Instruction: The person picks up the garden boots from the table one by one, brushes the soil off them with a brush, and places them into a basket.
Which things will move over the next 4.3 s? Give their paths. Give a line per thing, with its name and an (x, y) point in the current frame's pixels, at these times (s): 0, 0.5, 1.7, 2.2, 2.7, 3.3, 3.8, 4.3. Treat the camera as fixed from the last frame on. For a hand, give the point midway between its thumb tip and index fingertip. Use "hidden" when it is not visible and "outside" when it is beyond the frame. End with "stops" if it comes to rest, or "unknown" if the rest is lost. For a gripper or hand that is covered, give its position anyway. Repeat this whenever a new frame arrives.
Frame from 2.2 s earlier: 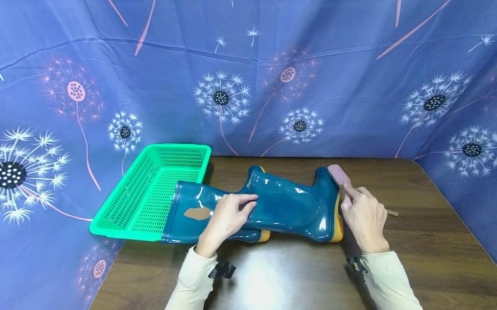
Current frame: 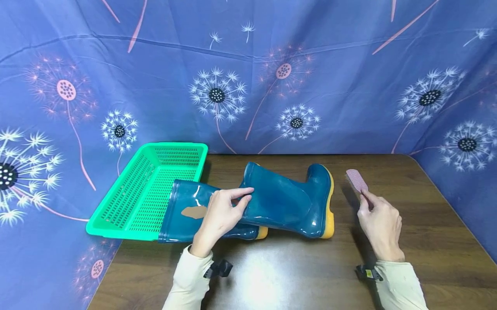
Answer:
teal rubber boot with yellow sole: (289, 202) (284, 200) (279, 198) (276, 197) (283, 201) (301, 221) (315, 223) (294, 210)
pink cleaning brush: (359, 183) (361, 185) (390, 196) (404, 199) (413, 200) (414, 202) (412, 202) (401, 202)
left hand: (256, 194) (256, 186) (273, 168) (269, 157) (292, 164) (321, 182) (320, 171) (289, 148)
right hand: (370, 194) (374, 195) (407, 207) (423, 211) (435, 213) (436, 215) (431, 215) (420, 214)

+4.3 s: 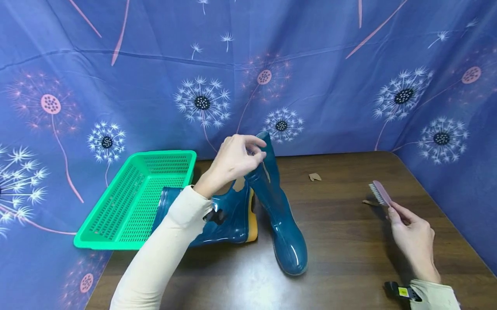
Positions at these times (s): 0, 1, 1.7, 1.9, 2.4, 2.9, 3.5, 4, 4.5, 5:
teal rubber boot with yellow sole: (278, 209) (312, 186) (272, 201) stops
pink cleaning brush: (382, 196) (380, 193) (282, 185) (265, 189) (250, 193) (258, 192) (258, 193) (260, 194) (254, 195) (262, 192)
brown piece of soil: (266, 173) (305, 160) (254, 188) (252, 189) (256, 193) (249, 189) (248, 190) (249, 190) (253, 192) (256, 195)
left hand: (271, 149) (296, 147) (240, 181) (240, 185) stops
right hand: (401, 207) (398, 205) (297, 196) (276, 200) (260, 203) (267, 203) (267, 206) (268, 207) (265, 208) (271, 207)

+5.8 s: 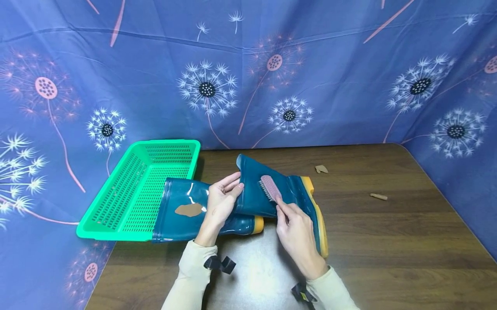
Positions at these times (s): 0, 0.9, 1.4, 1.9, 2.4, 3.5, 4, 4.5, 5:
teal rubber boot with yellow sole: (281, 195) (280, 194) (282, 193) (282, 192) (282, 191) (285, 194) (282, 198) (280, 198) (274, 202)
pink cleaning brush: (272, 190) (297, 189) (307, 191) (307, 187) (311, 185) (325, 188) (318, 190) (353, 184) (382, 187)
brown piece of soil: hidden (281, 186) (289, 183) (295, 183) (299, 181) hidden (307, 181) stops
left hand: (246, 179) (250, 175) (255, 171) (259, 168) (258, 168) (257, 168) (251, 168) (256, 157) (263, 152)
right hand: (283, 203) (306, 201) (313, 204) (316, 197) (320, 196) (332, 196) (329, 197) (367, 192) (399, 197)

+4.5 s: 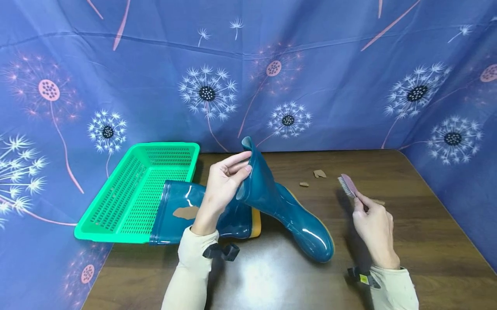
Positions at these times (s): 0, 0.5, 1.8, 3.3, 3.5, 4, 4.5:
teal rubber boot with yellow sole: (278, 201) (271, 205) (284, 211) (293, 197) (288, 195) (280, 189) (270, 186)
pink cleaning brush: (350, 189) (380, 192) (376, 194) (379, 195) (376, 195) (369, 196) (357, 203)
left hand: (254, 160) (261, 155) (292, 159) (305, 152) (303, 154) (293, 147) (282, 141)
right hand: (365, 196) (396, 202) (393, 204) (396, 206) (393, 206) (386, 207) (373, 214)

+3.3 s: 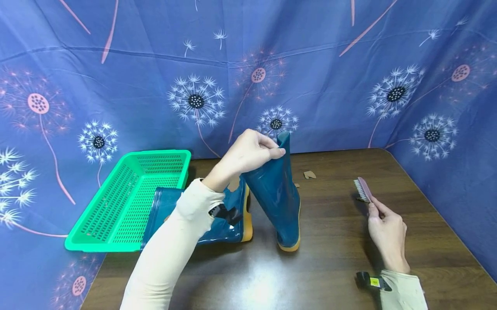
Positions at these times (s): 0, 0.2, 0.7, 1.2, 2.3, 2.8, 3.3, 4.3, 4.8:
teal rubber boot with yellow sole: (278, 196) (273, 195) (265, 189) (255, 186) (218, 176) (199, 173) (176, 168) (129, 166) (98, 170)
pink cleaning brush: (364, 192) (361, 192) (355, 194) (344, 201) (322, 207) (299, 211) (284, 214) (260, 231) (260, 229)
left hand: (288, 153) (286, 154) (275, 148) (265, 143) (219, 130) (193, 125) (165, 120) (107, 117) (63, 119)
right hand: (380, 202) (378, 202) (371, 203) (360, 210) (338, 216) (314, 219) (298, 223) (275, 241) (275, 241)

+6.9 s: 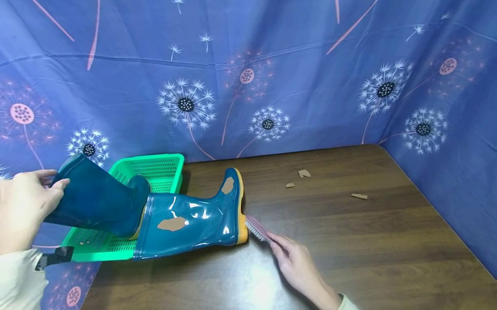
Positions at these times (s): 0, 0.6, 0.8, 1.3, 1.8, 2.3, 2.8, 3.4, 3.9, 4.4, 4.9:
teal rubber boot with yellow sole: (101, 202) (99, 206) (90, 205) stops
teal rubber boot with yellow sole: (196, 223) (196, 223) (196, 223) (196, 223) (197, 223) (200, 215) (229, 204) (267, 201) (297, 212) (278, 213) (271, 218)
pink cleaning brush: (259, 230) (258, 230) (259, 230) (263, 225) (271, 220) (276, 214) (291, 207) (321, 194) (327, 189) (267, 206) (245, 220)
left hand: (53, 176) (72, 186) (96, 188) (137, 205) (149, 209) (157, 191) (210, 163) (275, 152) (268, 173) (234, 192) (228, 202)
right hand: (274, 241) (273, 241) (273, 241) (279, 236) (286, 230) (291, 225) (306, 218) (337, 206) (343, 204) (282, 220) (257, 235)

